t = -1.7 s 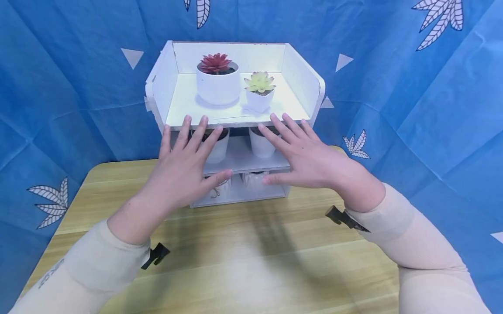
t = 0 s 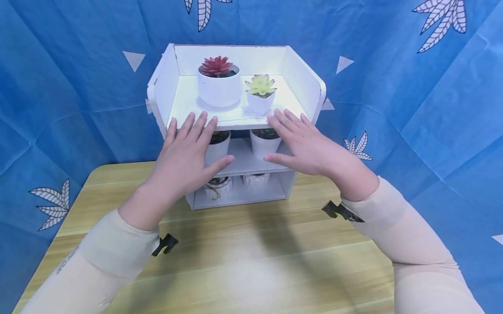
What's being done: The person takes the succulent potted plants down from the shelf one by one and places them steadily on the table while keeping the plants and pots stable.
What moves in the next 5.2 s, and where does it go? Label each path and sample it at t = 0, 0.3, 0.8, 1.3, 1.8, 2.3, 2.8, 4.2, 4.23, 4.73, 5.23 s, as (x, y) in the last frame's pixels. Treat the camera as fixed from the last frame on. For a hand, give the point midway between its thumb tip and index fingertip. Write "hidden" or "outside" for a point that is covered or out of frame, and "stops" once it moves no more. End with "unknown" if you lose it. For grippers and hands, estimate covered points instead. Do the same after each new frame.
left hand: (220, 138) (219, 134) (218, 130) (217, 127) (216, 124) (214, 119) stops

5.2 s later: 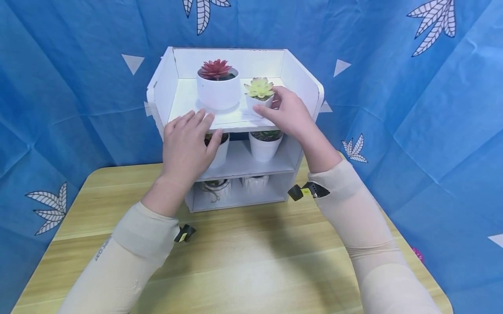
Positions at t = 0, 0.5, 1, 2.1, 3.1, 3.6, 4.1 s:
yellow-green succulent in small white pot: (259, 97) (260, 97) (262, 99) (271, 107) (278, 111) (291, 114) (310, 121)
right hand: (260, 96) (259, 96) (261, 98) (269, 110) (276, 113) (286, 117) (305, 123)

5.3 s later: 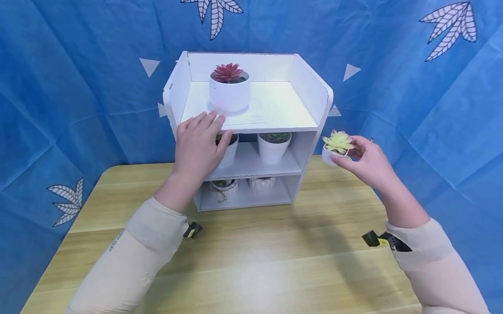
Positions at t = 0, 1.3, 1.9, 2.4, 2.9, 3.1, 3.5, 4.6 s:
yellow-green succulent in small white pot: (336, 148) (327, 164) (323, 170) (318, 174) (315, 178) (312, 179) (310, 182) (307, 187)
right hand: (334, 149) (326, 163) (321, 171) (318, 175) (313, 180) (310, 181) (308, 183) (304, 189)

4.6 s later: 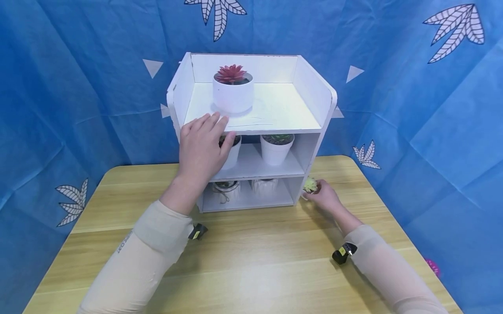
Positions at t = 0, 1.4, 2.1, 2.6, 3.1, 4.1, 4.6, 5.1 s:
right hand: (307, 190) (304, 189) (304, 189) (305, 190) (311, 187) (316, 178) (318, 176) (319, 174)

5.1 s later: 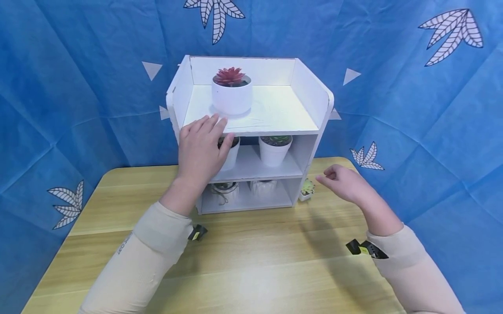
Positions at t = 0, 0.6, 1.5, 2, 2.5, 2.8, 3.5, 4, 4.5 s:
right hand: (318, 176) (315, 169) (307, 154) (303, 143) (294, 132) (290, 126) (279, 118) (273, 119) (270, 122)

